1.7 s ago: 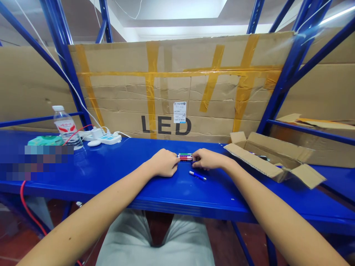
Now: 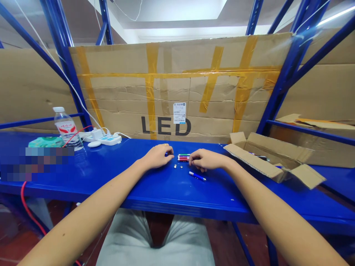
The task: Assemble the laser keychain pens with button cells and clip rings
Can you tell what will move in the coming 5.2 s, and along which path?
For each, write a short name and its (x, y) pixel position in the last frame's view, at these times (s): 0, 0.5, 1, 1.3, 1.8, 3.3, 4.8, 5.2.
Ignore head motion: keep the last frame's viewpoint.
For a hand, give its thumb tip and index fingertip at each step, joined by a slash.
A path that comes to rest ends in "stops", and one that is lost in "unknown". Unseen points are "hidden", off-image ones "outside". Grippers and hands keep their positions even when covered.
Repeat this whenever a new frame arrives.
blue laser pen with silver ends: (197, 176) (196, 176) (192, 162) (192, 162) (191, 162) (190, 166) (191, 157) (191, 159)
blue laser pen with silver ends: (167, 154) hidden hidden hidden hidden hidden hidden (160, 154)
left hand: (173, 157)/(172, 156) (175, 167)/(177, 166) (171, 166)/(174, 167) (169, 163)/(173, 164) (170, 163)/(173, 165) (174, 166)/(177, 167) (181, 160)/(183, 161) (181, 169)/(182, 169)
right hand: (193, 165)/(192, 167) (193, 179)/(195, 176) (193, 167)/(191, 167) (193, 167)/(191, 167) (193, 166)/(191, 167) (193, 170)/(187, 169) (190, 164)/(188, 161) (190, 167)/(188, 164)

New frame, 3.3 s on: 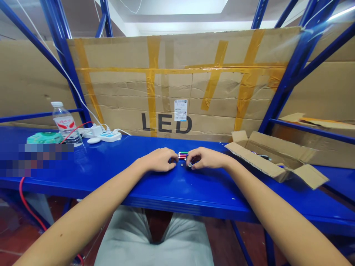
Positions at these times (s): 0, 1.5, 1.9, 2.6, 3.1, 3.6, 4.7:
blue laser pen with silver ends: (191, 164) (192, 155) (192, 157) (187, 155) (184, 147) (185, 151) (183, 152)
left hand: (174, 164)/(178, 164) (181, 158)/(183, 159) (182, 167)/(183, 167) (186, 157)/(186, 154) (179, 146)/(178, 145) (183, 150)/(183, 148) (185, 154)/(183, 155)
right hand: (193, 168)/(188, 167) (191, 162)/(188, 159) (191, 165)/(188, 162) (188, 160)/(186, 159) (189, 150)/(185, 148) (188, 149)/(189, 149) (189, 151)/(189, 154)

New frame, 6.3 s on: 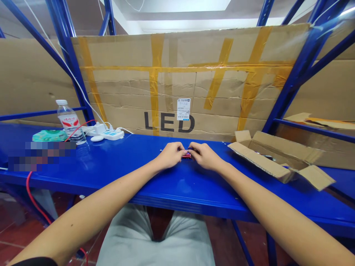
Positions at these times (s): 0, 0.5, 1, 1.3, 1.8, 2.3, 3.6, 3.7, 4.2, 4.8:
left hand: (186, 151)/(185, 154) (185, 151)/(184, 152) (186, 148)/(186, 149) (187, 149)/(187, 149) (188, 150)/(186, 149) (189, 152)/(186, 152) (191, 158)/(187, 163) (191, 159)/(186, 163) (188, 156)/(187, 157) (187, 152)/(186, 157)
right hand: (189, 151)/(190, 155) (187, 149)/(192, 152) (189, 148)/(190, 152) (190, 150)/(188, 151) (191, 151)/(191, 153) (190, 153)/(193, 160) (189, 158)/(188, 165) (189, 159)/(189, 166) (189, 154)/(194, 161) (188, 151)/(194, 158)

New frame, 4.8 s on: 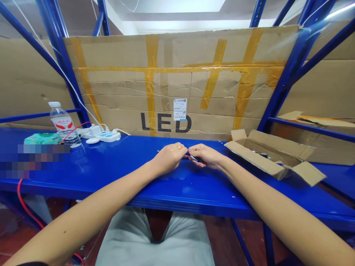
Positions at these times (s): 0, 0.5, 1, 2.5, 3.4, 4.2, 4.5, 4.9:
blue laser pen with silver ends: (190, 155) (190, 154) (187, 153) (195, 155) (188, 155) (181, 156) (179, 157) (175, 158)
left hand: (184, 152)/(183, 157) (187, 154)/(185, 155) (186, 153)/(185, 156) (188, 158)/(185, 162) (184, 156)/(186, 157) (179, 157)/(183, 156) (176, 158)/(180, 157) (172, 162)/(175, 160)
right hand: (185, 151)/(191, 158) (186, 151)/(192, 158) (189, 153)/(190, 159) (188, 153)/(195, 157) (184, 147)/(187, 158) (182, 153)/(186, 159) (183, 159)/(186, 163) (190, 164)/(186, 163)

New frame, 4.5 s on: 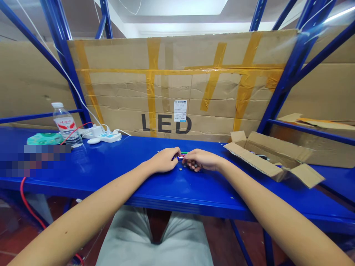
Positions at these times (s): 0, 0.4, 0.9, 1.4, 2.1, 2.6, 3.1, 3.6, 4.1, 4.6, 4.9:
blue laser pen with silver ends: (179, 157) (175, 159) (171, 161) (166, 162) (165, 156) (165, 156) hidden hidden hidden hidden (163, 157)
left hand: (176, 159)/(180, 158) (172, 163)/(175, 161) (170, 160)/(174, 162) (167, 159)/(165, 159) (168, 160)/(169, 157) (168, 157)/(173, 155) (186, 158)/(185, 154) (182, 152)/(183, 152) (182, 153)/(180, 156) (184, 153)/(184, 157) (167, 142)/(167, 142)
right hand: (183, 160)/(186, 163) (190, 165)/(185, 164) (192, 168)/(184, 166) (194, 167)/(185, 164) (193, 170)/(191, 167) (190, 160)/(185, 160) (185, 156)/(186, 158) (186, 154)/(183, 158) (187, 154)/(179, 154) (185, 153)/(182, 157) (194, 157)/(190, 158)

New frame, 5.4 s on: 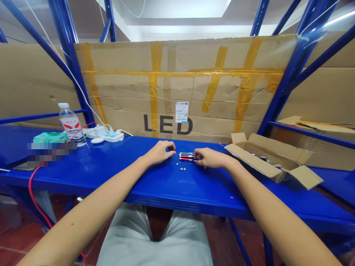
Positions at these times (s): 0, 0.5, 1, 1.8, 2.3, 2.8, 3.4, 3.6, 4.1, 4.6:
small open cardboard box of pens: (269, 159) (269, 159) (269, 159) (269, 159) (269, 159) (270, 155) (243, 156) stops
left hand: (175, 152)/(174, 152) (182, 161)/(182, 161) (186, 161)/(187, 162) (171, 157)/(171, 153) (167, 153)/(169, 151) (219, 138)/(224, 138) (233, 152)/(238, 152) (231, 152)/(236, 153) (222, 147)/(227, 149) (232, 151)/(238, 156)
right hand: (197, 164)/(195, 161) (198, 168)/(197, 169) (199, 170)/(198, 171) (199, 174)/(198, 173) (244, 143)/(239, 143) (247, 162)/(247, 161) (234, 171)/(231, 173) (235, 173)/(232, 173) (237, 174)/(233, 173) (245, 178)/(235, 171)

